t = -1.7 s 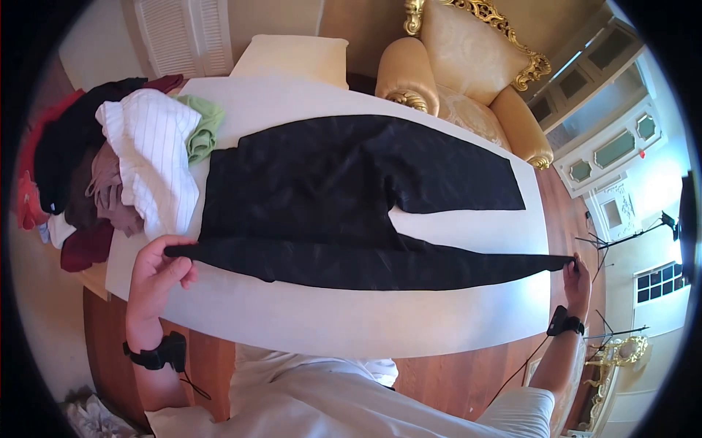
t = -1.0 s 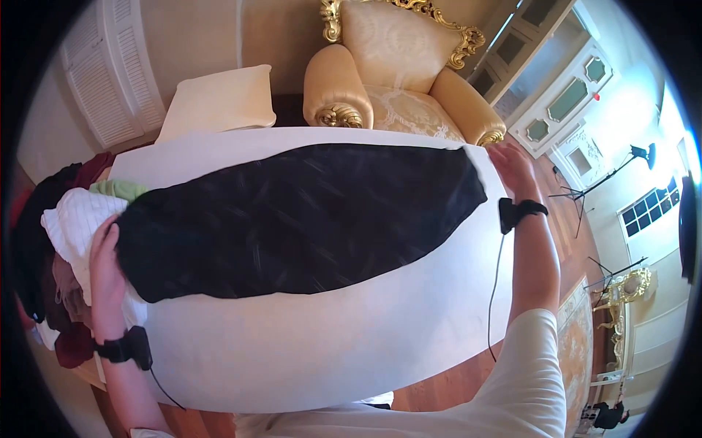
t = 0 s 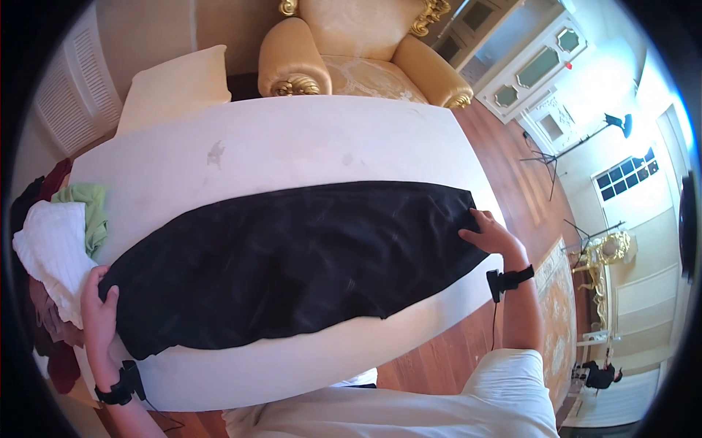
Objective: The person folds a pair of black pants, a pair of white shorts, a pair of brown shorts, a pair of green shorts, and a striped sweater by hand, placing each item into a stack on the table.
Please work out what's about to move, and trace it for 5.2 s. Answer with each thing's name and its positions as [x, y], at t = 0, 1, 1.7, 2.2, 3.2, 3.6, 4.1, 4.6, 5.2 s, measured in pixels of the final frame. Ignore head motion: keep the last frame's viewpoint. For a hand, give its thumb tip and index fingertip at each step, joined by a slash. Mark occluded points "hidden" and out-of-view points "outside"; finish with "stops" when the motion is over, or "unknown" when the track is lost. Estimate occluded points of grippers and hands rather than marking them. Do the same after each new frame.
black pants: [302, 261] [314, 276] [271, 284] [286, 277] [267, 288] [264, 311] [315, 341] [314, 339] [316, 187]
left hand: [109, 289]/[103, 267] [118, 274]/[114, 262] [113, 269]/[104, 275] [126, 284]/[112, 277] [54, 295]/[50, 284] [43, 311]/[39, 295] [48, 336]/[39, 310] [48, 320]/[41, 305] [60, 282]/[55, 270]
right hand: [461, 228]/[471, 209] [478, 195]/[482, 193] [472, 200]/[475, 200] [469, 205]/[472, 199] [542, 175]/[535, 170] [545, 181]/[543, 177] [534, 223]/[531, 212] [529, 215]/[526, 208] [506, 190]/[504, 184]

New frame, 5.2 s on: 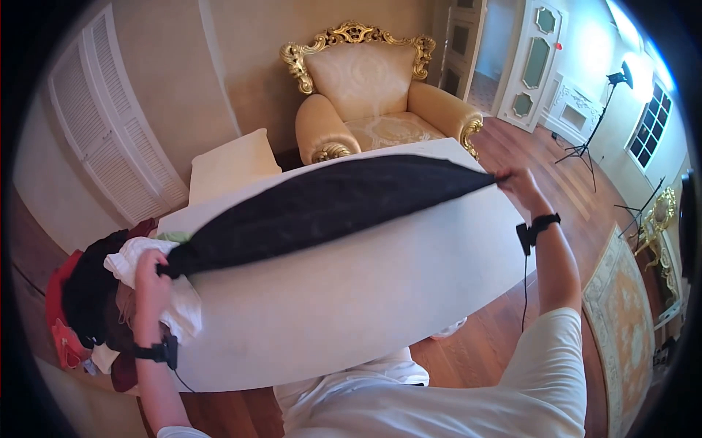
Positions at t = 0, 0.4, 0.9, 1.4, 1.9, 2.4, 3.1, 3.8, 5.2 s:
black pants: [335, 203] [352, 269] [350, 271] [330, 274] [345, 272] [354, 270] [348, 265] [339, 267] [281, 274]
left hand: [161, 276]/[160, 264] [206, 326]/[206, 314] [225, 334]/[222, 322] [223, 337]/[224, 332] [273, 334]/[256, 298] [284, 323]/[269, 292] [330, 322]/[330, 319] [327, 316]/[332, 311] [312, 274]/[317, 277]
right hand: [501, 182]/[497, 176] [508, 226]/[504, 228] [505, 239]/[512, 234] [507, 229]/[513, 229] [506, 230]/[512, 234] [504, 229]/[509, 234] [507, 230]/[509, 232] [506, 211]/[508, 210] [325, 256]/[333, 227]

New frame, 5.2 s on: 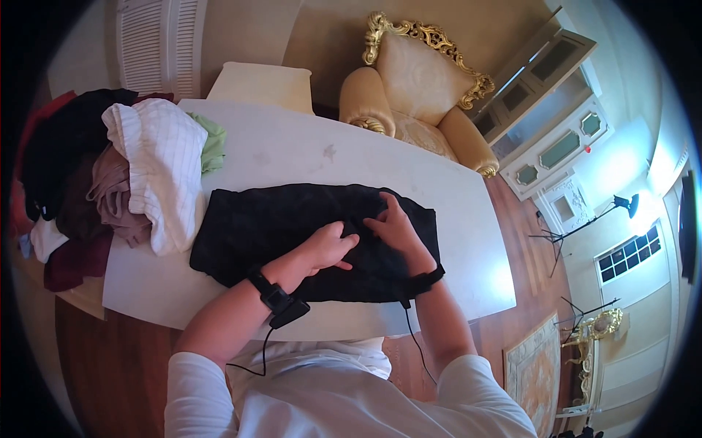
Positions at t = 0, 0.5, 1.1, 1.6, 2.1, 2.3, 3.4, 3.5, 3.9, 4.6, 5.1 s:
black pants: [313, 219] [312, 218] [354, 244] [352, 243] [355, 242] [349, 241] [338, 227] [338, 223] [352, 222] [317, 228] [324, 222]
left hand: [358, 234]/[353, 238] [358, 238]/[357, 242] [354, 234]/[347, 244] [352, 241]/[343, 239] [357, 242]/[356, 221] [344, 245]/[347, 233] [294, 240]/[297, 207] [298, 234]/[303, 202] [279, 178]/[259, 178] [277, 186]/[262, 179] [275, 167]/[259, 162]
right hand: [367, 222]/[381, 198] [382, 189]/[377, 171] [431, 266]/[445, 254] [439, 264]/[443, 263] [436, 259]/[442, 263] [435, 262]/[442, 264] [442, 236]/[443, 240] [445, 233]/[446, 237] [474, 188]/[470, 189] [349, 196]/[351, 178] [372, 203]/[382, 201]

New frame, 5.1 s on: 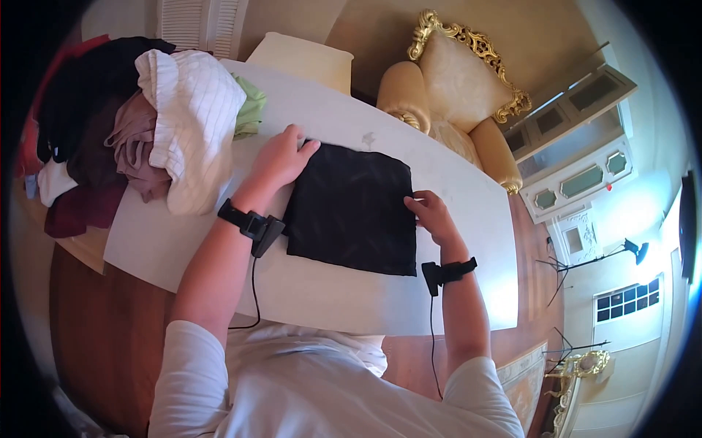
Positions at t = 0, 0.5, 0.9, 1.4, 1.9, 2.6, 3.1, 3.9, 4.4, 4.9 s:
black pants: [353, 208] [363, 215] [356, 204] [381, 197] [377, 199] [386, 218] [407, 220] [389, 217] [407, 186] [400, 177]
left hand: [314, 144]/[297, 135] [327, 198]/[308, 164] [323, 178]/[325, 171] [326, 179]/[324, 160] [342, 172]/[338, 149] [375, 180]/[354, 173] [367, 170]/[356, 175] [368, 178]/[354, 147] [357, 181]/[347, 163] [367, 172]/[359, 157]
right hand: [405, 199]/[413, 198] [402, 208]/[405, 210] [413, 197]/[415, 202] [369, 171]/[384, 151] [365, 173]/[362, 160] [410, 193]/[419, 162] [418, 180]/[435, 152] [393, 235]/[389, 176] [433, 195]/[438, 156] [417, 215]/[415, 183]

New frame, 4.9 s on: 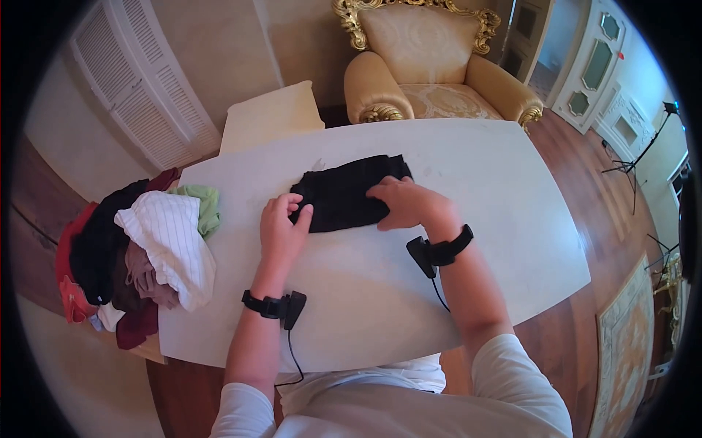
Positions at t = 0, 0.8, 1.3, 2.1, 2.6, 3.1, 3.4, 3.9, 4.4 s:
black pants: [349, 195] [333, 228] [334, 227] [333, 230] [331, 229] [336, 220] stops
left hand: [311, 210]/[299, 200] [303, 217]/[286, 221] [301, 219]/[287, 207] [302, 219]/[291, 216] [295, 219]/[275, 224] [298, 220]/[284, 227] [299, 226]/[286, 234] [294, 221]/[287, 224] [294, 218]/[287, 223]
right hand: [388, 224]/[373, 189] [361, 207]/[376, 198] [360, 203]/[373, 185] [358, 202]/[363, 183] [364, 204]/[369, 175] [378, 211]/[375, 168] [372, 219]/[369, 177] [356, 199]/[360, 184] [364, 194]/[369, 172]

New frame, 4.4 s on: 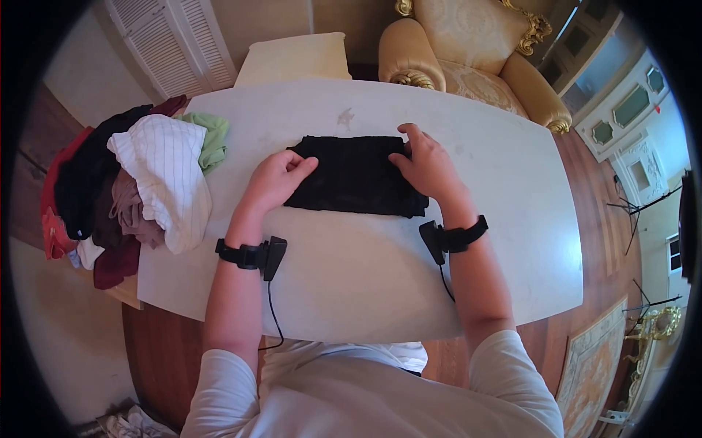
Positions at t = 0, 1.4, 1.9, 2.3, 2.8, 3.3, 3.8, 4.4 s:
left hand: [312, 165]/[301, 169] [289, 204]/[279, 199] [312, 168]/[302, 158] [318, 167]/[306, 155] [317, 169]/[313, 145] [329, 156]/[326, 136] [332, 150]/[328, 149] [338, 145]/[327, 135]
right hand: [394, 156]/[404, 135] [423, 202]/[408, 141] [394, 156]/[405, 132] [392, 155]/[400, 143] [390, 156]/[393, 144] [394, 151]/[396, 146] [394, 146]/[397, 143] [395, 149]/[402, 141]

